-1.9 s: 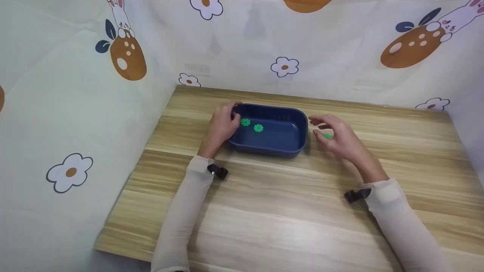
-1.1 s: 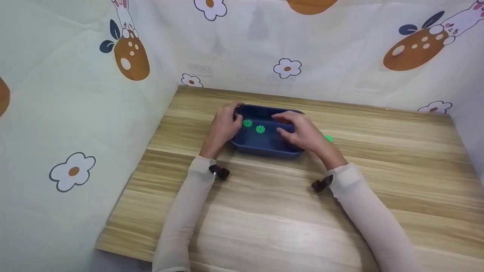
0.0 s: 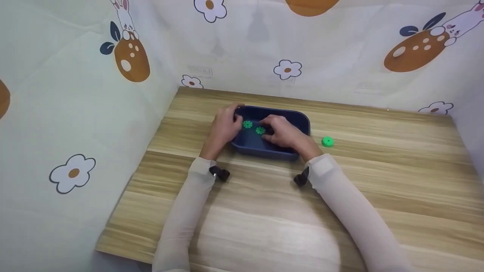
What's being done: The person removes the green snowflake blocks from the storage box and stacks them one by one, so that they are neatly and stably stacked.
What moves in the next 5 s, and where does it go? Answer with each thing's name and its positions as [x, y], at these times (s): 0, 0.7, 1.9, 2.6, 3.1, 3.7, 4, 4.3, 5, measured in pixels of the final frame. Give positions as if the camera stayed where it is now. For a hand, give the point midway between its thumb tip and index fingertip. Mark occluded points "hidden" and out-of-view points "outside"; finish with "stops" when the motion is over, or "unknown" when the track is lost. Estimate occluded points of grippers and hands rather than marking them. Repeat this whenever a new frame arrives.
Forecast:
green snowflake block: [260, 130] [262, 135] [271, 129] [290, 126] [309, 130] [326, 135] [329, 135] [330, 138] [328, 139]
right hand: [258, 133] [258, 136] [266, 133] [286, 130] [306, 133] [323, 138] [326, 138] [326, 142] [324, 143]

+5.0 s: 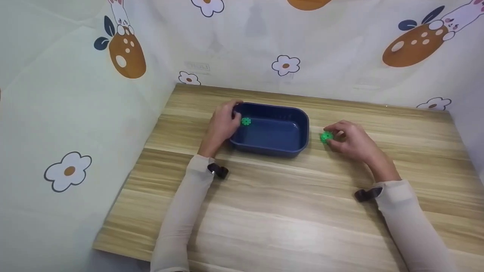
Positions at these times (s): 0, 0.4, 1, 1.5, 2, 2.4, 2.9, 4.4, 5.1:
green snowflake block: [247, 121] [247, 121] [247, 121] [247, 121] [247, 121] [247, 121] [247, 121] [247, 121] [252, 129]
right hand: [323, 139] [323, 139] [323, 140] [323, 140] [322, 137] [313, 129] [290, 120] [247, 125] [246, 131]

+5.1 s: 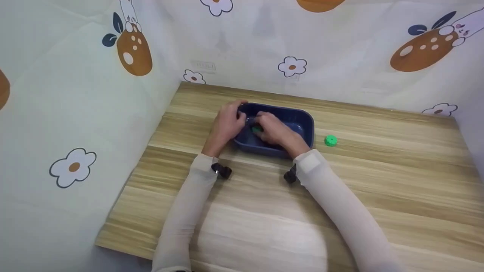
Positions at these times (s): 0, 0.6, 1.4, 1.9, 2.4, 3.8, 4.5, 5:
green snowflake block: [256, 130] [257, 133] [263, 124] [279, 121] [295, 127] [330, 132] [334, 136] [332, 138]
right hand: [250, 132] [255, 135] [256, 127] [272, 124] [288, 130] [324, 136] [329, 140] [327, 141]

